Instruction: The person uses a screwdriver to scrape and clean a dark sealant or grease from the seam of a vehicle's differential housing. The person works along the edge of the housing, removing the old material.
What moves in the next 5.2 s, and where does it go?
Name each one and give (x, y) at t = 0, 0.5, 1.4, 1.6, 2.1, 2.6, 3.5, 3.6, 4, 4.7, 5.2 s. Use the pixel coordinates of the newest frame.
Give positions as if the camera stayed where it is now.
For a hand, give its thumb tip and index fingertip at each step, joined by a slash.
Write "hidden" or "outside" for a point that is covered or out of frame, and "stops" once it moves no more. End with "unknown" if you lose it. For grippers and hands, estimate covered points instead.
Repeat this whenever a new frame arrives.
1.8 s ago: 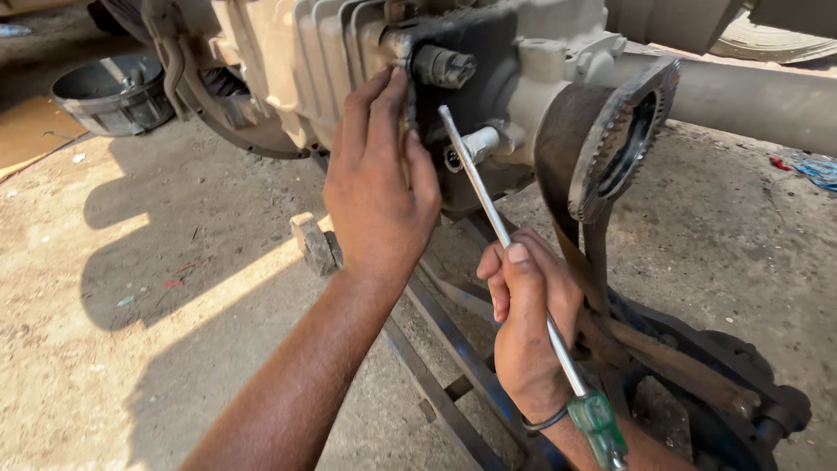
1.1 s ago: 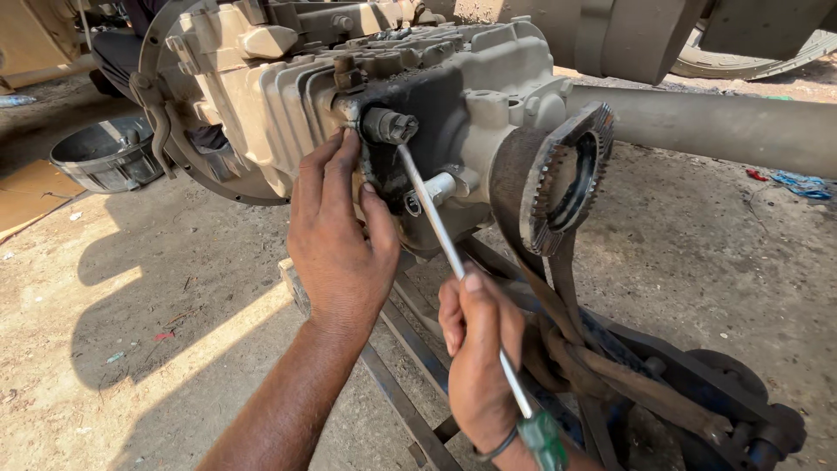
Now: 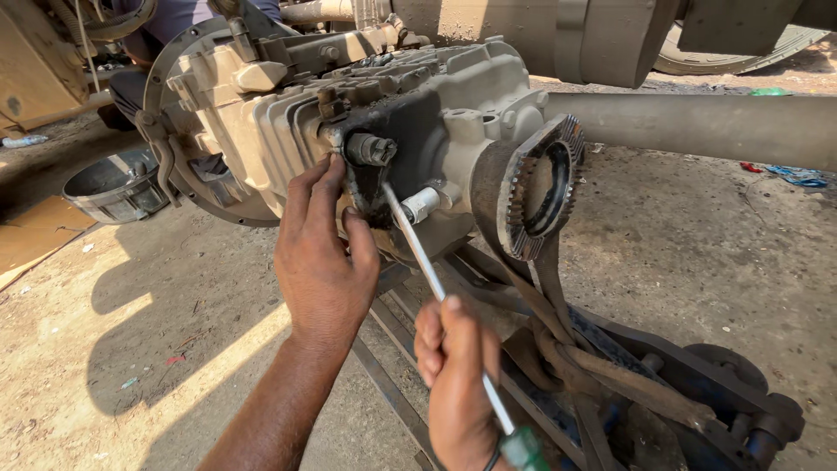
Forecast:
long screwdriver with green handle: (466, 340) (472, 306) (469, 305) (452, 339) (469, 314) (448, 363) (493, 325) (476, 329) (477, 315) (467, 314) (476, 293)
left hand: (347, 218)/(336, 161) (347, 216)/(339, 162) (340, 216)/(334, 160) (338, 212)/(334, 161) (331, 214)/(334, 165) (333, 216)/(336, 163) (337, 217)/(331, 159) (341, 216)/(334, 158) (349, 225)/(337, 163) (368, 233)/(337, 162) (369, 234)/(335, 161)
right hand: (461, 280)/(440, 324) (463, 264)/(446, 305) (454, 271)/(439, 316) (447, 285)/(432, 334) (448, 291)/(436, 340) (438, 300)/(426, 346) (457, 285)/(450, 328) (456, 285)/(446, 326) (461, 262)/(452, 305) (455, 254)/(447, 293) (463, 252)/(450, 290)

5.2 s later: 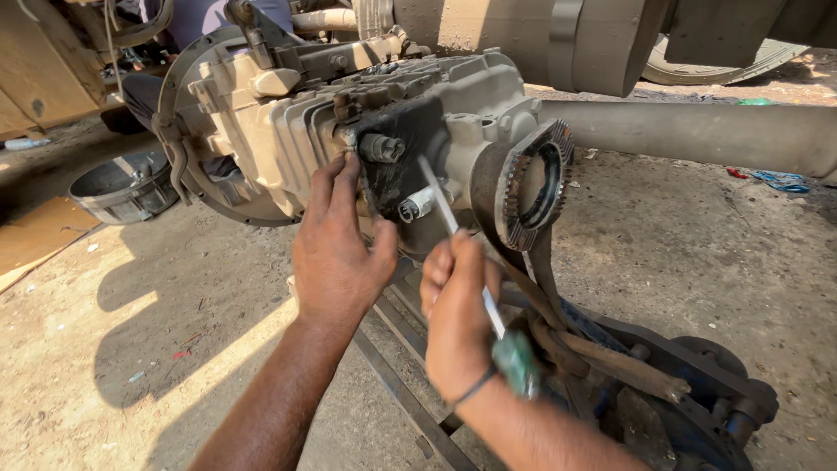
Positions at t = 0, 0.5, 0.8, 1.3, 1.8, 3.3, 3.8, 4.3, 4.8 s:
long screwdriver with green handle: (476, 275) (488, 265) (481, 256) (450, 317) (476, 249) (474, 291) (493, 265) (472, 292) (493, 253)
right hand: (464, 237)/(453, 272) (468, 227)/(456, 263) (458, 236)/(444, 270) (442, 243)/(432, 284) (453, 223)/(441, 261) (451, 263)/(444, 294) (467, 248)/(460, 282) (452, 238)/(444, 271) (466, 232)/(456, 262)

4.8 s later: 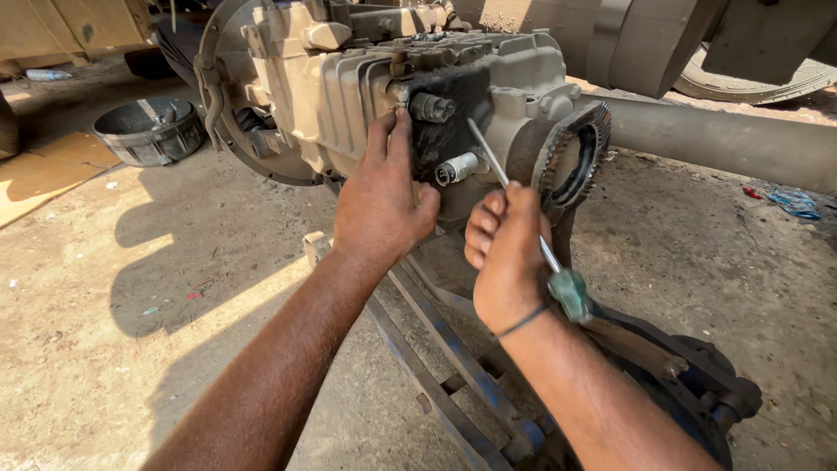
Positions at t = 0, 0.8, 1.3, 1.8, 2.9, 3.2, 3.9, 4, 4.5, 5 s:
long screwdriver with green handle: (527, 220) (503, 255) (521, 197) (575, 113) (562, 114) (534, 133) (555, 155) (582, 151) (519, 211) (470, 269)
right hand: (504, 198)/(491, 224) (487, 214)/(478, 241) (507, 165)/(490, 196) (520, 99)/(505, 134) (502, 85)/(488, 76) (483, 102)/(470, 92) (521, 117)/(502, 104) (530, 117)/(507, 106) (501, 169)/(477, 159) (469, 205)/(450, 191)

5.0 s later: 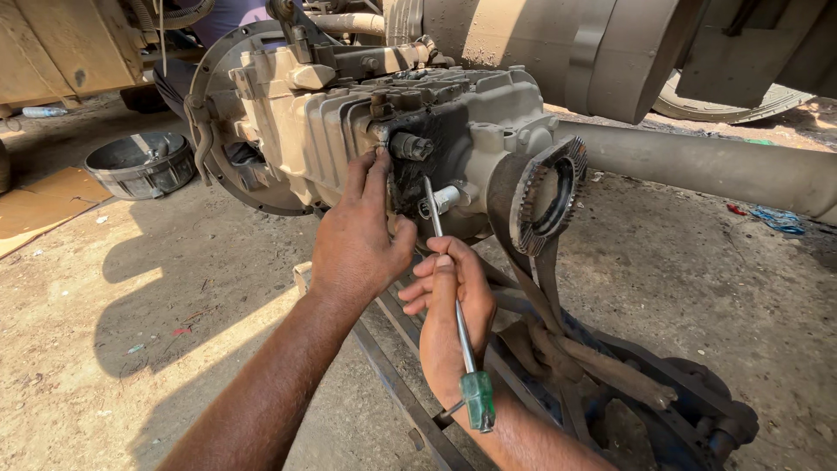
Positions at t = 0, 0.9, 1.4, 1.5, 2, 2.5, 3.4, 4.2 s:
long screwdriver with green handle: (455, 304) (516, 254) (477, 297) (503, 269) (470, 294) (454, 275) (493, 250) (452, 274)
right hand: (454, 240)/(435, 226) (481, 226)/(457, 222) (461, 239)/(439, 236) (474, 235)/(451, 226) (446, 241)/(428, 236) (450, 233)/(432, 234) (474, 223)/(452, 223) (444, 210)/(426, 208)

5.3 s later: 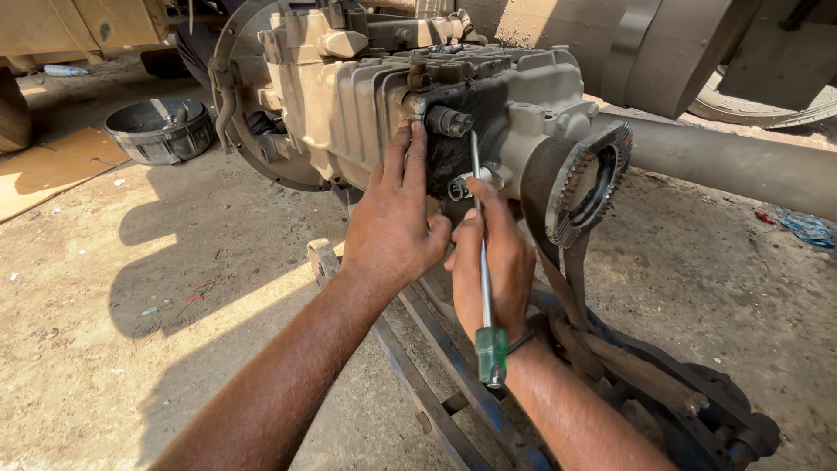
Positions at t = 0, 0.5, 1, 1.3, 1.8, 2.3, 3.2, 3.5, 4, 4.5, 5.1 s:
long screwdriver with green handle: (484, 259) (513, 217) (499, 241) (511, 225) (475, 279) (479, 282) (535, 243) (504, 270) (539, 215) (525, 207) (590, 147)
right hand: (482, 200)/(477, 168) (502, 190)/(497, 158) (488, 203)/(481, 177) (489, 193)/(484, 167) (478, 237)/(470, 213) (484, 227)/(476, 200) (513, 210)/(492, 187) (495, 218)/(478, 195) (515, 183)/(495, 156) (504, 155)/(476, 135) (534, 97)/(503, 91)

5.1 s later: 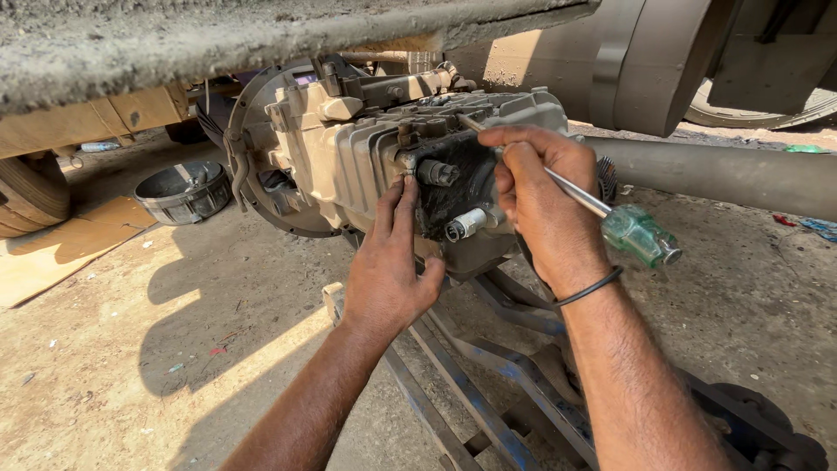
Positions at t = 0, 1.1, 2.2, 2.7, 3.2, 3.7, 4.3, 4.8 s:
long screwdriver with green handle: (568, 187) (588, 181) outside (716, 217) (667, 218) (672, 213) (779, 147) (751, 194)
right hand: (510, 148)/(481, 144) (538, 154)/(511, 150) (810, 148)/(786, 152) (717, 197)/(709, 208) (662, 204)/(652, 207) (665, 202)/(654, 201) outside/(786, 153) (836, 149)/(812, 174)

